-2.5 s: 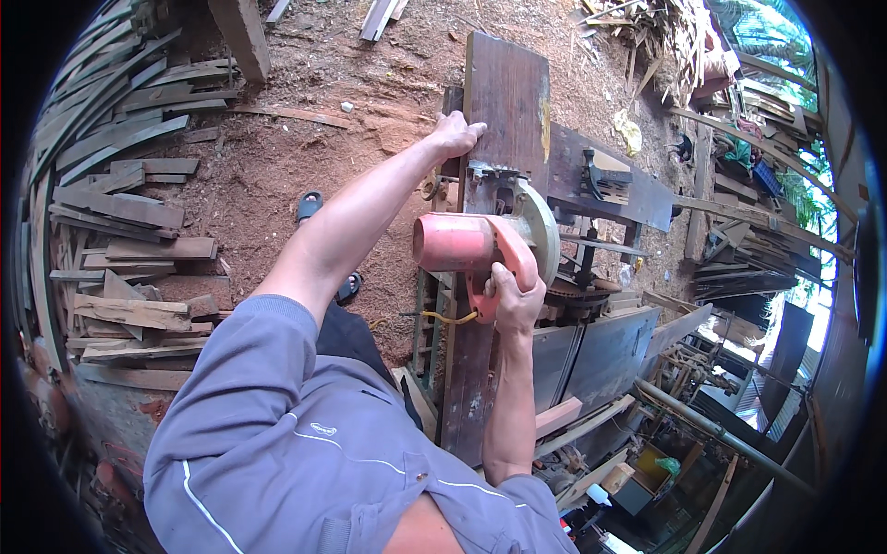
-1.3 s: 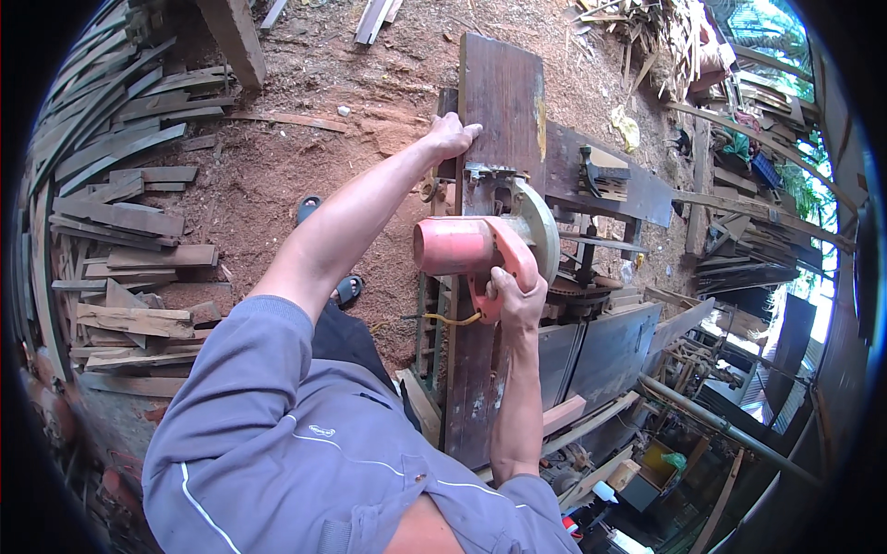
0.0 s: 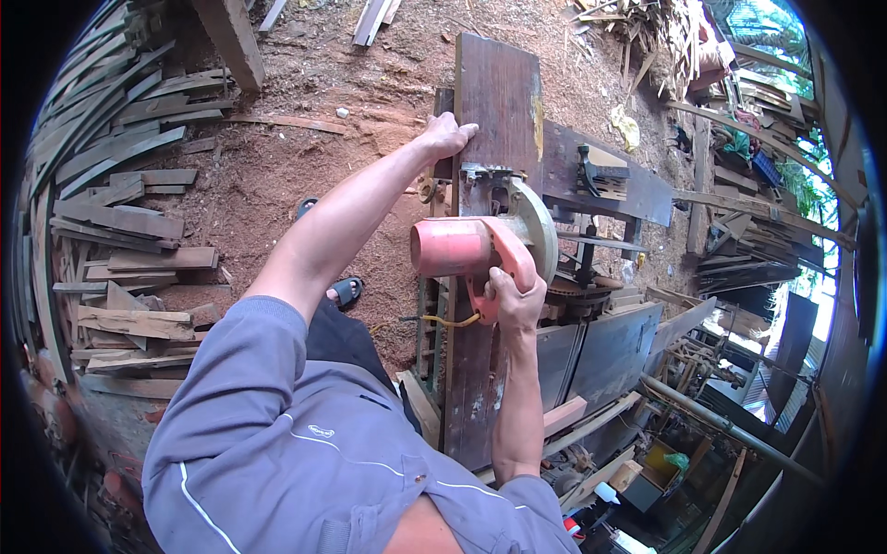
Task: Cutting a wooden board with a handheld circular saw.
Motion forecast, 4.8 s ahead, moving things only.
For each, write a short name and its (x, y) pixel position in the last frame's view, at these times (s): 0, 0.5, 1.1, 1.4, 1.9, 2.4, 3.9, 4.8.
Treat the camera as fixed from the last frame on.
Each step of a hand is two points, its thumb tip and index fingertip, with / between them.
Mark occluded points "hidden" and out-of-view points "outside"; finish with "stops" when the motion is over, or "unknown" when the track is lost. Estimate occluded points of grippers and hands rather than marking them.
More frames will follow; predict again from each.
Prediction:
red handheld circular saw: (491, 249) (488, 249) (489, 248) (486, 249) (489, 249) (484, 278) (485, 294) (485, 291)
dark brown slotted wooden board: (477, 198) (476, 199) (474, 198) (471, 199) (468, 200) (498, 206) (504, 212) (499, 218)
left hand: (478, 127)/(453, 125) (479, 127)/(454, 125) (479, 128)/(454, 128) (477, 129)/(451, 127) (470, 125)/(447, 129) (460, 125)/(436, 131) (484, 206)/(511, 147) (483, 182)/(510, 149)
right hand: (493, 271)/(495, 259) (489, 275)/(493, 270) (490, 274)/(494, 271) (486, 274)/(489, 271) (484, 270)/(489, 265) (471, 321)/(480, 313) (467, 343)/(479, 331) (466, 336)/(477, 325)

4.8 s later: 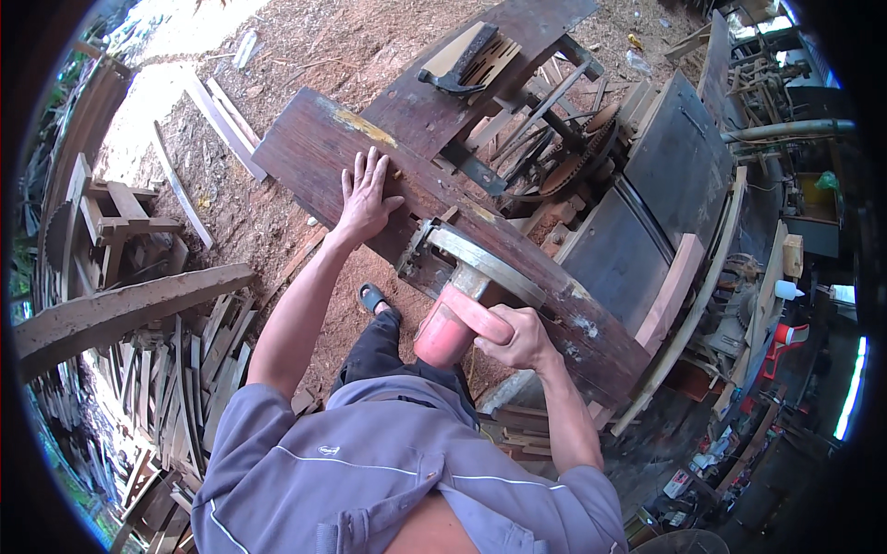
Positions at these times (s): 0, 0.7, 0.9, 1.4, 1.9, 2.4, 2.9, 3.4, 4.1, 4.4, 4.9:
red handheld circular saw: (464, 294) (548, 368) (565, 397) (579, 423) (551, 463) (483, 461) (455, 447) (448, 453) (471, 460) (467, 461) (458, 462)
dark brown slotted wooden board: (441, 205) (453, 243) (467, 248) (498, 285) (495, 287) (490, 281) (514, 292) (540, 359) (541, 308) (481, 319) (491, 354)
left hand: (399, 199)/(384, 156) (411, 212)/(386, 156) (404, 207)/(380, 156) (482, 258)/(491, 222) (515, 267)/(505, 243) (512, 257)/(494, 252) (514, 278)/(501, 256) (481, 358)/(500, 331) (540, 364)/(536, 298) (467, 308)/(477, 255) (424, 305)/(425, 289)
right hand: (479, 344)/(484, 323) (536, 421)/(550, 407) (551, 436)/(560, 434) (563, 454)/(570, 451) (539, 488)/(546, 483) (482, 472)/(483, 470) (449, 455)/(450, 456) (443, 462)/(452, 459) (477, 461)/(475, 461) (476, 461)/(470, 464) (467, 461)/(466, 458)

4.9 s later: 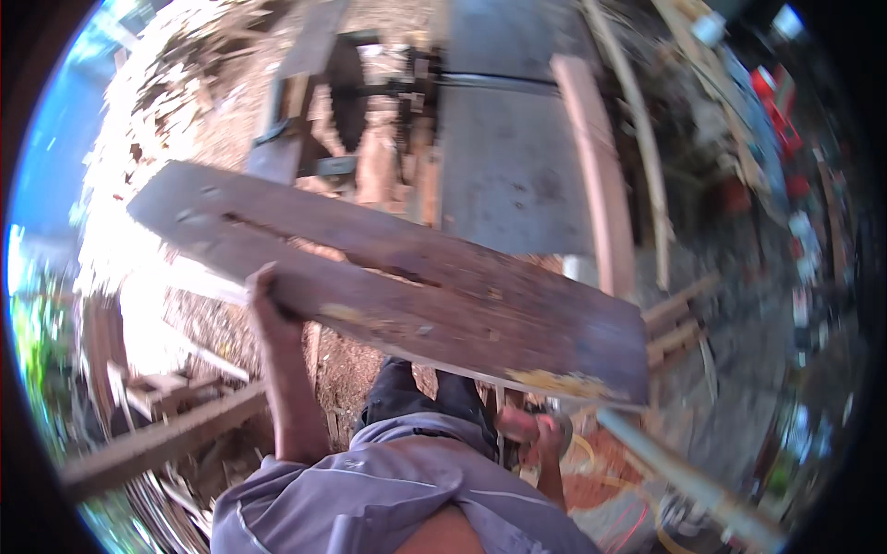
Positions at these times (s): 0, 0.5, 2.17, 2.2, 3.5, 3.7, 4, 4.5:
red handheld circular saw: (534, 427) (546, 429) (379, 277) (367, 272) (327, 256) stops
dark brown slotted wooden board: (402, 284) (414, 258) (326, 227) (326, 227) (317, 231) (321, 233) stops
left hand: (267, 265)/(275, 258) (335, 247)/(339, 244) (289, 280)/(295, 283) (283, 279)/(286, 283) (255, 237)/(243, 257) stops
right hand: (541, 422)/(541, 419) (553, 428)/(555, 423) (401, 315)/(408, 289) (391, 309)/(398, 284) (343, 256)/(337, 245) stops

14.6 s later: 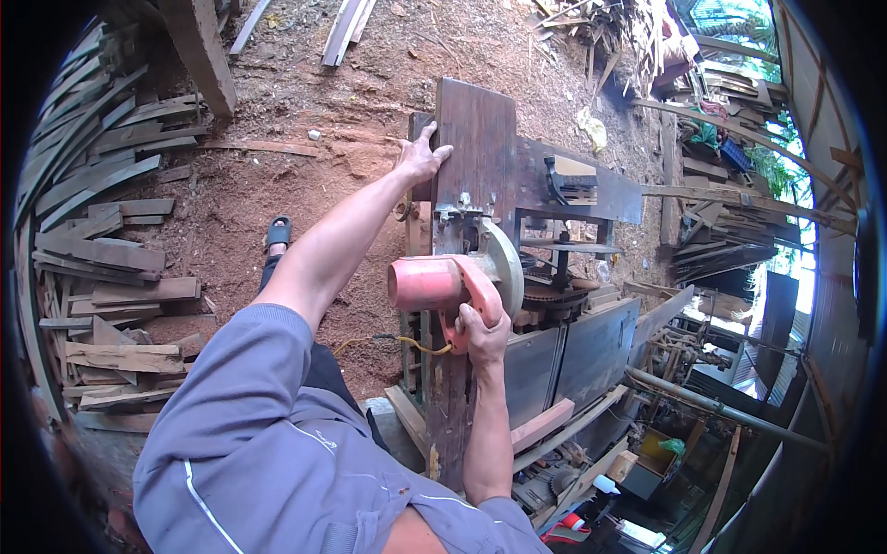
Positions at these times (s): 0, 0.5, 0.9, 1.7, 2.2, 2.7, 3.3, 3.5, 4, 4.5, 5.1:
red handheld circular saw: (462, 280) (463, 279) (462, 273) (462, 275) (461, 273) (462, 272) (460, 270) (456, 263) (462, 259) stops
dark brown slotted wooden board: (450, 235) (451, 236) (449, 231) (452, 233) (449, 232) (450, 231) (450, 227) (449, 222) (469, 293) stops
left hand: (449, 149)/(430, 122) (450, 150)/(429, 122) (450, 150)/(429, 123) (450, 151)/(430, 123) (449, 151)/(429, 123) (450, 152)/(430, 125) (449, 152)/(430, 124) (448, 150)/(428, 121) (430, 138)/(417, 115) (425, 135)/(413, 105) (434, 146)/(416, 113)
right hand: (464, 305)/(465, 298) (465, 305)/(467, 293) (463, 297)/(465, 290) (463, 299)/(468, 282) (461, 299)/(466, 282) (463, 295)/(468, 279) (464, 291)/(463, 284) (462, 290)/(468, 270) (449, 276)/(459, 267) (456, 278)/(466, 276) (458, 282)/(466, 280)

